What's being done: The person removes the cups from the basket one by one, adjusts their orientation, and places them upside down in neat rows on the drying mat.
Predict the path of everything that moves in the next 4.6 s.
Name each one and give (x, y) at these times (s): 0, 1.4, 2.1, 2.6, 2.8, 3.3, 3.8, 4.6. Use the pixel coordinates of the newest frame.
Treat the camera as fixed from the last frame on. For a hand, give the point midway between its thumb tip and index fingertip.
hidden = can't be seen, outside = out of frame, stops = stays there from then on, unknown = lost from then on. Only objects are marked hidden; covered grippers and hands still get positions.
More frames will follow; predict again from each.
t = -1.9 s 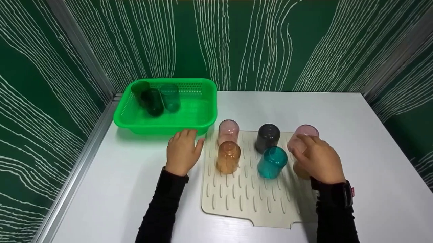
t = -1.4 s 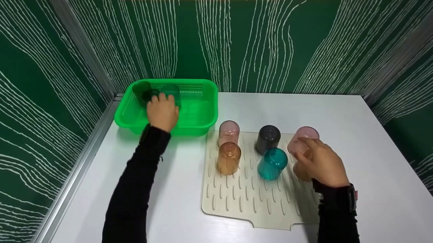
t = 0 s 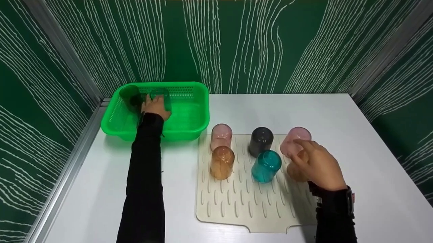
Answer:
teal translucent cup: (161, 100) (167, 93) (212, 130) (229, 147) (231, 149) (243, 154) (254, 163) (262, 163)
left hand: (174, 102) (178, 91) (212, 136) (227, 154) (229, 156) (236, 161) (241, 167) (230, 161)
right hand: (302, 146) (303, 147) (302, 147) (296, 145) (294, 145) (280, 146) (263, 160) (271, 158)

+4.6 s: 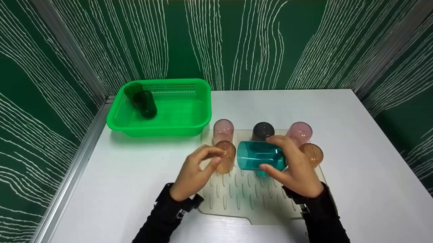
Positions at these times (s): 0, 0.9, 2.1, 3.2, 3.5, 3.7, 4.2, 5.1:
teal translucent cup: (261, 156) (248, 167) (224, 186) (222, 185) (223, 185) (225, 185) stops
left hand: (231, 155) (201, 142) (200, 146) stops
right hand: (271, 152) (253, 160) (222, 179) (220, 181) (222, 179) (224, 179) (228, 181) (224, 182)

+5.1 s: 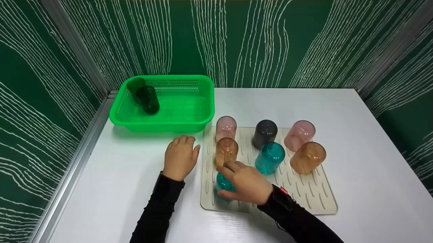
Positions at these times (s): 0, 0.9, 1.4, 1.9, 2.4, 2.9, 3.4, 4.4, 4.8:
left hand: (205, 142) (204, 142) (204, 142) (204, 142) (203, 142) (204, 139) (189, 104) (168, 98) (163, 101)
right hand: (226, 179) (226, 179) (241, 156) (294, 131) (302, 134) (298, 135) (297, 135) (296, 138) (295, 139)

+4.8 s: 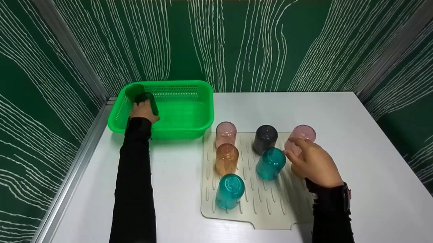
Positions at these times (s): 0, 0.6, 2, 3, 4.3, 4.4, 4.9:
dark gray translucent cup: (147, 105) (150, 112) (226, 138) (246, 153) (277, 162) (280, 165) (276, 183)
left hand: (162, 107) (155, 111) (221, 144) (238, 156) (211, 144) (210, 145) (199, 147)
right hand: (296, 144) (295, 144) (293, 144) (265, 155) (287, 158) (287, 161) (279, 176)

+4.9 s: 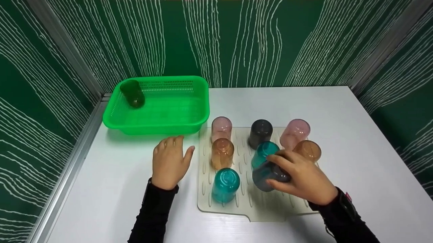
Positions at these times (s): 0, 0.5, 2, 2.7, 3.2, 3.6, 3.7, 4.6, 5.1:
dark gray translucent cup: (271, 175) (269, 187) stops
left hand: (195, 142) (196, 143) (196, 143) (196, 144) (196, 145) (197, 143) (197, 137) (152, 61) (147, 67)
right hand: (274, 169) (267, 182) (273, 166) (298, 131) (305, 133) stops

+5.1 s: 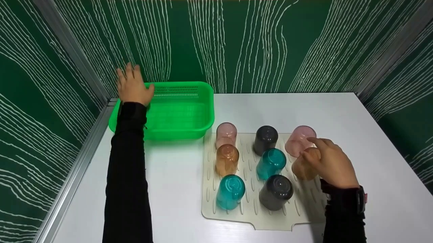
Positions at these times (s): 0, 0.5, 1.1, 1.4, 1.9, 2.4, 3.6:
green plastic basket: (163, 111) (163, 111) (163, 111) (163, 111) (163, 111) (163, 111) (159, 122)
amber translucent cup: (138, 99) (138, 99) (138, 99) (138, 99) (138, 99) (139, 100) (134, 108)
left hand: (153, 73) (157, 95) (163, 110) (172, 120) (182, 125) (183, 129) (180, 143)
right hand: (313, 144) (312, 145) (311, 144) (308, 145) (307, 145) stops

